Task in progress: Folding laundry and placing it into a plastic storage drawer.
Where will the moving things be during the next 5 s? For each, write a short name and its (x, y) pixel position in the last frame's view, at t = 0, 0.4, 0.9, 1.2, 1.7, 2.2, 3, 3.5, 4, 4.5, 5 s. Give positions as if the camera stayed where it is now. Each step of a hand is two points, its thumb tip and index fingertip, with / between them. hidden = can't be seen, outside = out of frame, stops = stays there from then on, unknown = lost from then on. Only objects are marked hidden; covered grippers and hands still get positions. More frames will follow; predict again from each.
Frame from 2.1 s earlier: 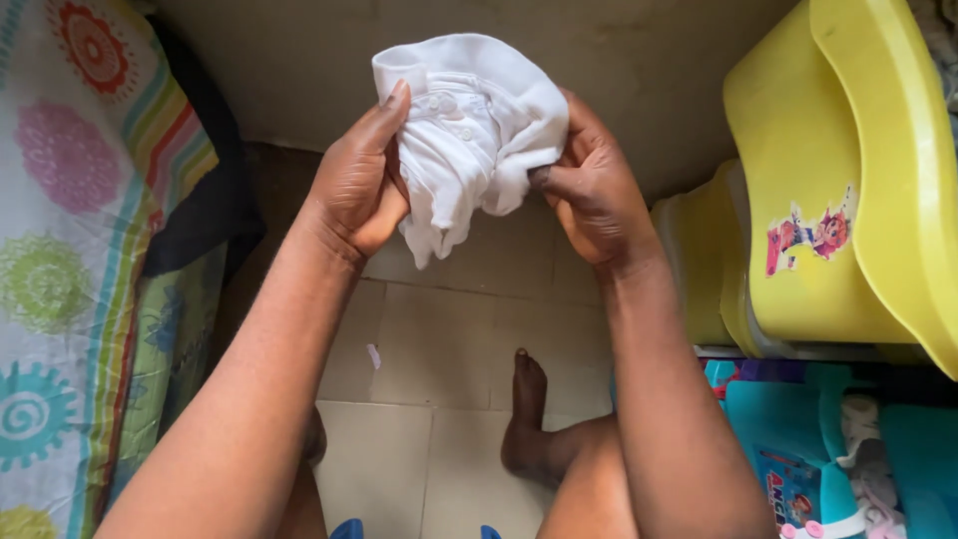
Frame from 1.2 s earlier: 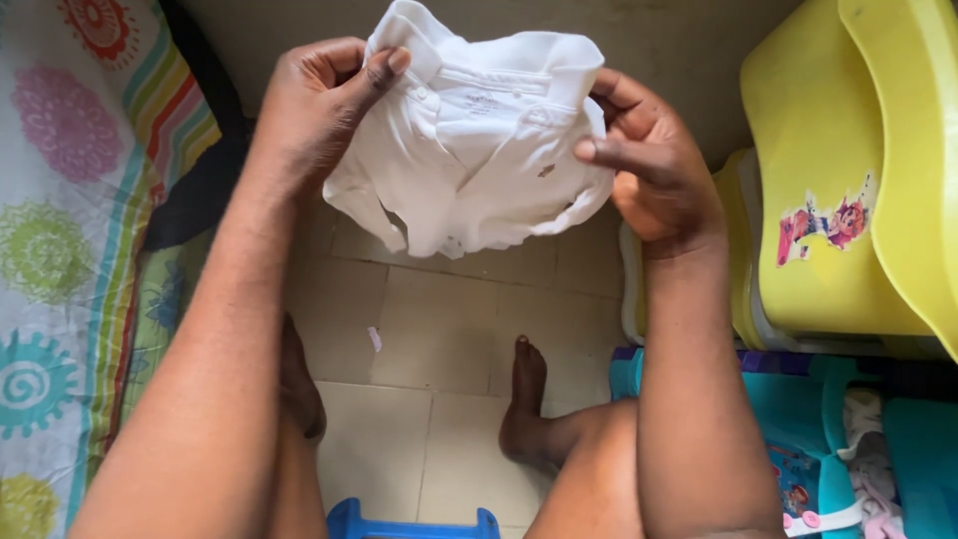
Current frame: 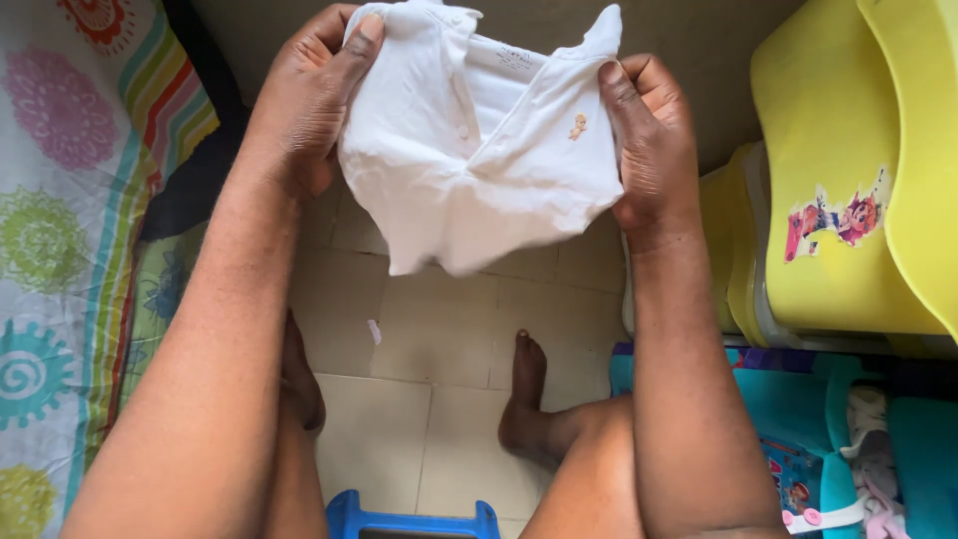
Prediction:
white collared baby bodysuit: (479, 150) (481, 144) (482, 134) (492, 123) (486, 176) (478, 141) (465, 169) (483, 135) (470, 155) (473, 120) (411, 121)
left hand: (375, 20)/(395, 33) (380, 28)/(392, 43) (392, 72)/(388, 53) (428, 98)/(433, 77) (433, 113)/(425, 105) (399, 50)/(397, 57) (417, 75)/(391, 72) (463, 82)/(450, 112) (464, 82)/(479, 102) (478, 94)/(476, 64) outside/(370, 32)
right hand: (613, 68)/(606, 82) (610, 73)/(607, 90) (602, 90)/(607, 97) (613, 87)/(602, 71) (589, 103)/(582, 99) (566, 119)/(563, 106) (553, 101)/(555, 108) (513, 99)/(531, 127) (477, 128)/(498, 101) (491, 127)/(500, 105) (525, 139)/(517, 126)

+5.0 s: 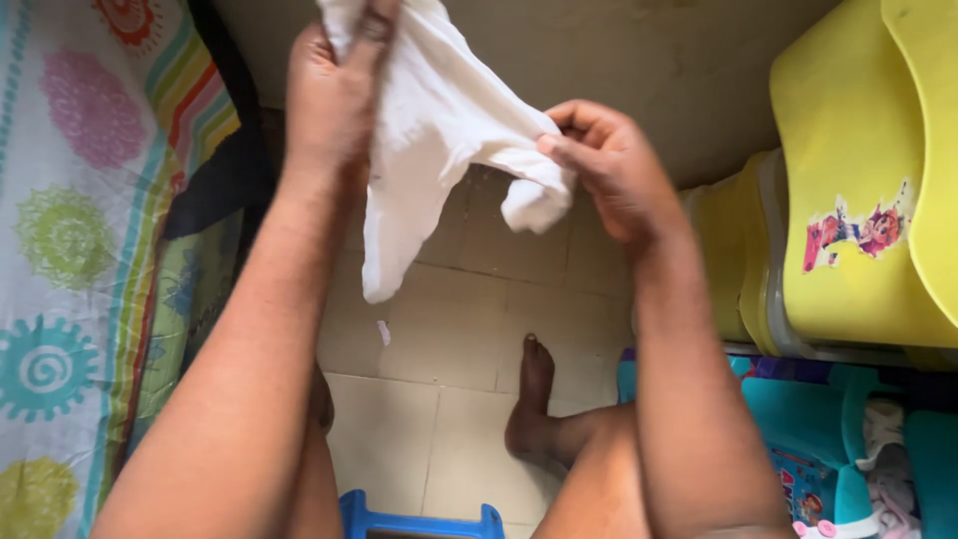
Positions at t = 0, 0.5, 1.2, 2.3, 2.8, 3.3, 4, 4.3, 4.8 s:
white collared baby bodysuit: (434, 127) (488, 75) (487, 124) (462, 105) (512, 167) (496, 143) (493, 173) (506, 152) (534, 188)
left hand: (383, 8)/(397, 40) (411, 34)/(457, 38) (466, 63)/(475, 81) (414, 20)/(444, 45) (513, 135)/(519, 167) (483, 92)/(506, 108) (510, 161)/(506, 141) (529, 157)/(523, 115) (544, 187)/(550, 166)
right hand: (546, 146)/(538, 133) (723, 68)/(675, 31) (544, 139)/(547, 148) (506, 151)/(500, 143) (555, 124)/(540, 98) (593, 117)/(601, 102) (514, 153)/(518, 122) (540, 127)/(539, 95) (604, 83)/(621, 65)

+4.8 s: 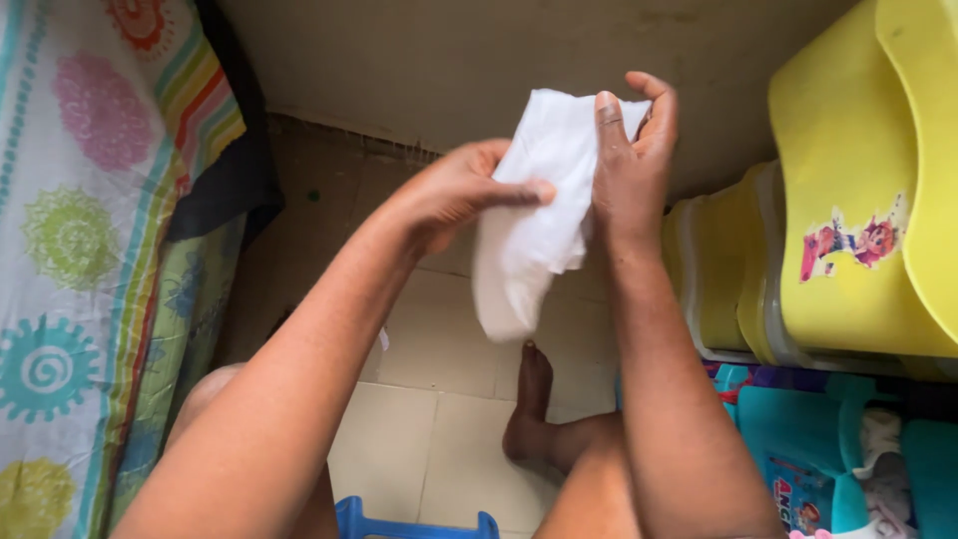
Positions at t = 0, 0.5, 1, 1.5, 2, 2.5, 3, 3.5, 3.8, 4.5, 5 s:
white collared baby bodysuit: (539, 195) (493, 96) (514, 107) (514, 95) (531, 112) outside outside outside hidden hidden hidden
small brown vest: hidden hidden hidden hidden hidden hidden hidden hidden outside outside (400, 150)
left hand: (549, 194)/(555, 174) (498, 122)/(496, 103) (506, 109)/(520, 115) (522, 148)/(524, 118) (566, 132)/(542, 75) outside outside outside (809, 50)/outside outside (311, 29)/(325, 38)
right hand: (609, 94)/(626, 77) (529, 136)/(502, 143) (556, 139)/(569, 99) (528, 132)/(546, 113) (605, 109)/(604, 82) (632, 108)/(625, 93) (620, 115)/(609, 113) (597, 128)/(594, 118) (583, 118)/(578, 117) (449, 152)/(441, 153) (490, 130)/(476, 40)

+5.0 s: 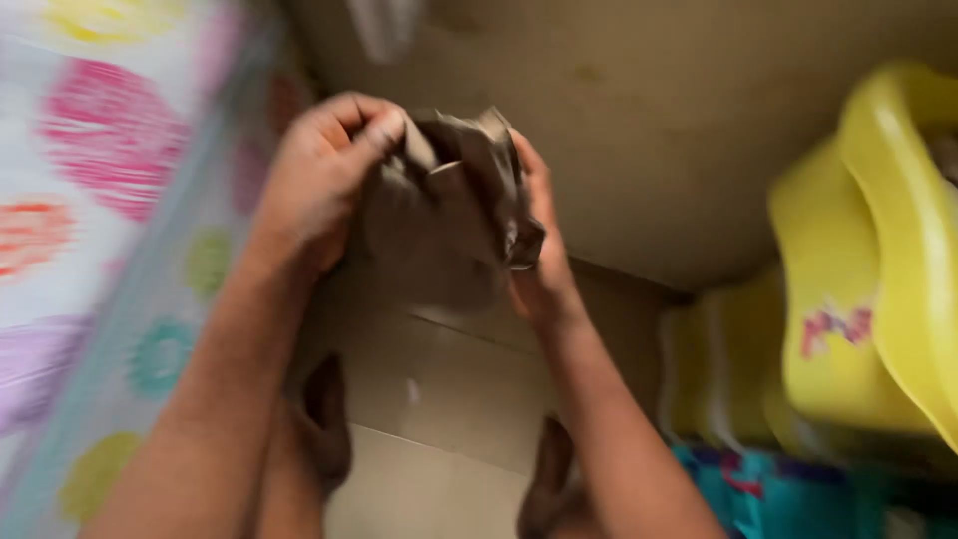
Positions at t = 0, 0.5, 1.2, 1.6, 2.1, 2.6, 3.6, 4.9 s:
small brown vest: (446, 202) (556, 209) (531, 202) (533, 233) (517, 219) (508, 236) (581, 294) (533, 223)
left hand: (397, 120)/(405, 126) (535, 240)/(547, 237) (510, 184)/(509, 191) (520, 207)/(530, 194) (518, 202)/(511, 199) (501, 195)/(487, 194) (571, 287)/(587, 229) (469, 147)/(469, 145)
right hand: (512, 192)/(510, 133) (592, 200)/(591, 182) (606, 200)/(617, 180) (548, 211)/(542, 201) (503, 242)/(535, 226) (518, 242)/(532, 223) (631, 201)/(637, 208) (632, 191)/(637, 185)

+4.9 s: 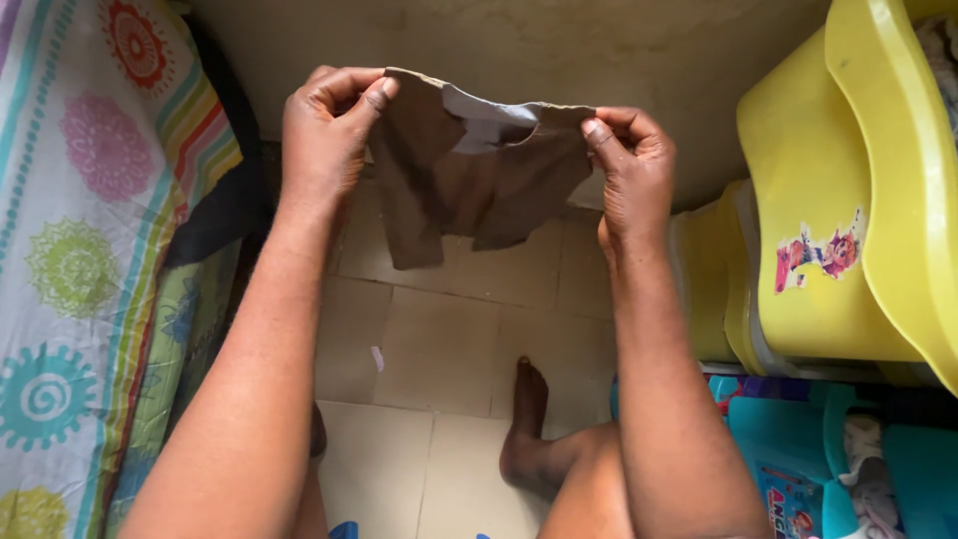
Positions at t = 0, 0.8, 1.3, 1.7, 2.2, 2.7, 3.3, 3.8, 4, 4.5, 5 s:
small brown vest: (479, 172) (498, 180) (490, 170) (498, 169) (502, 192) (490, 173) (497, 221) (478, 175) (475, 175) (473, 181) (482, 161)
left hand: (390, 84)/(390, 82) (425, 108)/(422, 85) (418, 89)/(397, 110) (433, 96)/(419, 93) (434, 97)/(427, 116) (419, 89)/(415, 107) (495, 145)/(477, 148) (477, 153)/(505, 123) (472, 131)/(461, 91) (468, 145)/(475, 132) (481, 147)/(461, 133)
right hand: (589, 124)/(594, 117) (585, 121)/(581, 109) (594, 116)/(595, 114) (618, 103)/(616, 103) (624, 102)/(619, 105) (605, 106)/(600, 109) (541, 131)/(542, 138) (491, 156)/(501, 128) (522, 149)/(521, 118) (508, 168)/(529, 112) (525, 172)/(526, 134)

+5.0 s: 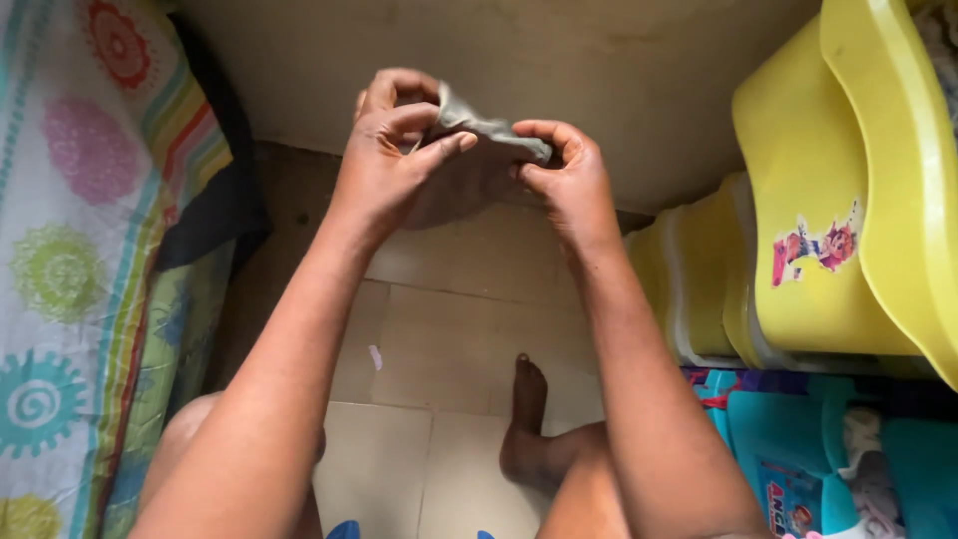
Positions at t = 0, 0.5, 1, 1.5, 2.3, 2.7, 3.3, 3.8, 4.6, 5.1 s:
small brown vest: (473, 157) (484, 167) (549, 173) (540, 161) (486, 163) (488, 172) (456, 126) (524, 177) outside (950, 139)
left hand: (470, 143)/(450, 129) (472, 135)/(475, 102) (504, 213)/(516, 194) (488, 162)/(509, 178) (483, 186)/(487, 100) (454, 156)/(446, 148) (445, 134)/(460, 131) (510, 164)/(519, 147) outside outside
right hand: (517, 168)/(517, 129) (544, 130)/(534, 110) (605, 122)/(608, 109) (608, 111)/(615, 75) (509, 179)/(510, 123) (527, 176)/(532, 161) (454, 203)/(463, 156) (575, 169)/(573, 135) (694, 134)/(649, 103) (692, 142)/(663, 112)

